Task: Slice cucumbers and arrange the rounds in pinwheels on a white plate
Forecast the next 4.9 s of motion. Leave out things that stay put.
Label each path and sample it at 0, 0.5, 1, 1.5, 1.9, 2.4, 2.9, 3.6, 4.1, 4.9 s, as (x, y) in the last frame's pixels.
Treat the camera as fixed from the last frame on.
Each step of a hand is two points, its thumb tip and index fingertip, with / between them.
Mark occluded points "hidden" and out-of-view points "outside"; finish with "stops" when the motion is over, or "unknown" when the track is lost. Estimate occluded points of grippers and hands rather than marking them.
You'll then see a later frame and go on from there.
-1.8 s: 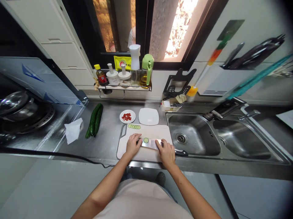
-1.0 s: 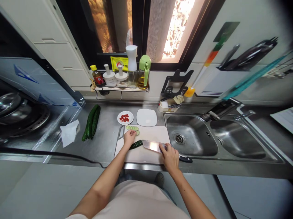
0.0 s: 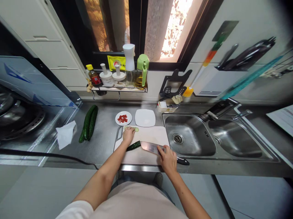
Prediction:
kitchen knife with black handle: (155, 149) (155, 148) (155, 146) (153, 146) (154, 143) (149, 145) (145, 146) (144, 146) (144, 146) (142, 144)
left hand: (135, 130)/(135, 130) (135, 130)/(136, 130) (131, 132)/(131, 131) (130, 141)/(130, 140) (138, 148)/(138, 143) (136, 144)/(137, 139) stops
right hand: (163, 155)/(158, 146) (163, 154)/(158, 146) (162, 153)/(158, 144) (160, 152)/(156, 145) (157, 148)/(155, 145) (152, 149)/(150, 149) (146, 149)/(146, 148) (146, 150)/(145, 149) (147, 151)/(145, 149) (145, 147)/(143, 145)

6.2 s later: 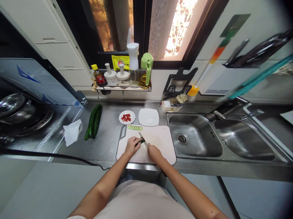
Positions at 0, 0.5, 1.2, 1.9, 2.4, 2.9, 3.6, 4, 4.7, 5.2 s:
kitchen knife with black handle: (146, 145) (145, 143) (147, 145) (146, 144) (149, 151) (148, 149) (148, 146) (152, 149) (156, 141) (156, 144)
left hand: (140, 142)/(142, 139) (140, 142)/(142, 139) (140, 142)/(142, 139) (140, 142)/(142, 139) (140, 142)/(142, 139) (140, 142)/(142, 139) (140, 143)/(142, 138) (140, 143)/(141, 138) (136, 131)/(138, 129) (148, 142)/(148, 138)
right hand: (150, 148)/(148, 147) (148, 148)/(146, 145) (150, 149)/(148, 148) (150, 149)/(147, 147) (153, 156)/(151, 153) (153, 154)/(150, 151) (151, 149)/(149, 148) (154, 152)/(153, 151) (161, 144)/(158, 139) (162, 146)/(157, 140)

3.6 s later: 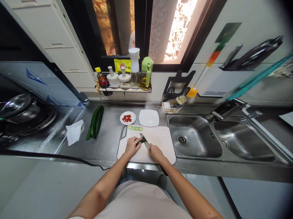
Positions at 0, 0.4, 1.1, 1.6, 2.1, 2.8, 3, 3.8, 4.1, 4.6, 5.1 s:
kitchen knife with black handle: (148, 146) (152, 149) (156, 141) (156, 144) (160, 147) (162, 148) (162, 148) (161, 143) (159, 142) (151, 144) (148, 144)
round cucumber slice: hidden (146, 139) (148, 138) (148, 140) (149, 139) (143, 128) stops
left hand: (140, 143)/(142, 139) (140, 143)/(142, 138) (137, 131)/(138, 129) (148, 141)/(148, 138) (146, 137)/(148, 137) (142, 128)/(143, 126) (141, 128)/(142, 127) (137, 133)/(137, 133) (137, 139)/(137, 138) (141, 142)/(142, 138) (141, 141)/(143, 139)
right hand: (151, 149)/(149, 148) (154, 152)/(153, 151) (161, 144)/(158, 139) (162, 145)/(157, 140) (166, 149)/(162, 144) (169, 154)/(164, 146) (169, 154)/(164, 146) (165, 148)/(163, 144) (162, 146)/(159, 143) (152, 146)/(152, 147) (149, 146)/(149, 147)

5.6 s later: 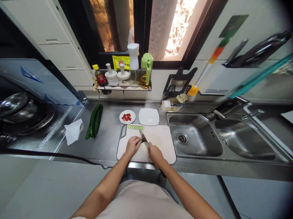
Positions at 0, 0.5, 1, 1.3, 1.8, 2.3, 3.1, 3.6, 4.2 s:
kitchen knife with black handle: (147, 144) (150, 151) (149, 149) (146, 145) (148, 146) (145, 142) (147, 145) (146, 144) (148, 149)
right hand: (150, 148)/(149, 146) (153, 155)/(151, 152) (153, 153)/(150, 150) (151, 149)/(148, 147) (151, 150)/(149, 149) (149, 148)/(146, 145) (151, 150)/(148, 148) (150, 149)/(147, 146) (153, 154)/(149, 151)

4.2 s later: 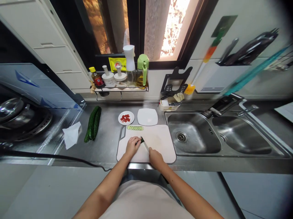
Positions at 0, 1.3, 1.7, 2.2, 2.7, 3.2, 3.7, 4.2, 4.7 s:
kitchen knife with black handle: (148, 149) (147, 148) (146, 145) (145, 143) (150, 150) (153, 145) (152, 144) (155, 146) (161, 148)
round cucumber slice: hidden hidden hidden hidden hidden (148, 141) (145, 139) (146, 136) (143, 129)
left hand: (140, 141)/(142, 139) (140, 141)/(142, 139) (140, 141)/(142, 139) (140, 141)/(142, 139) (141, 141)/(142, 139) (140, 141)/(141, 138) (138, 138)/(138, 134) (146, 136)/(145, 136) (143, 130)/(143, 129)
right hand: (152, 154)/(149, 151) (152, 154)/(149, 151) (151, 151)/(148, 149) (150, 148)/(146, 145) (155, 156)/(151, 153) (158, 151)/(155, 148) (159, 147)/(154, 141) (161, 149)/(157, 142) (169, 154)/(163, 146)

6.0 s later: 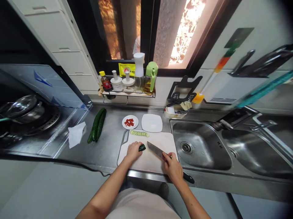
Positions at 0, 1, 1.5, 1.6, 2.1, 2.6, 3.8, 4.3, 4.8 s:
kitchen knife with black handle: (161, 154) (161, 154) (161, 153) (162, 152) (165, 153) (166, 154) (152, 157) stops
cut cucumber piece: (141, 148) (120, 134) (120, 134) (120, 134) (120, 138) stops
round cucumber slice: (147, 135) (147, 135) (147, 135) (147, 135) (147, 135) (148, 135) (142, 145) stops
left hand: (140, 151)/(143, 145) (122, 135)/(119, 132) (124, 135)/(119, 132) (123, 135)/(118, 131) (145, 136)/(144, 134) (146, 136)/(148, 134) (140, 142)/(142, 142) stops
right hand: (167, 161)/(163, 153) (167, 161)/(164, 154) (167, 160)/(163, 153) (166, 158)/(163, 153) (167, 158)/(164, 154) (169, 160)/(166, 156) (156, 162)/(154, 161) (156, 162)/(154, 161) (157, 165)/(155, 162)

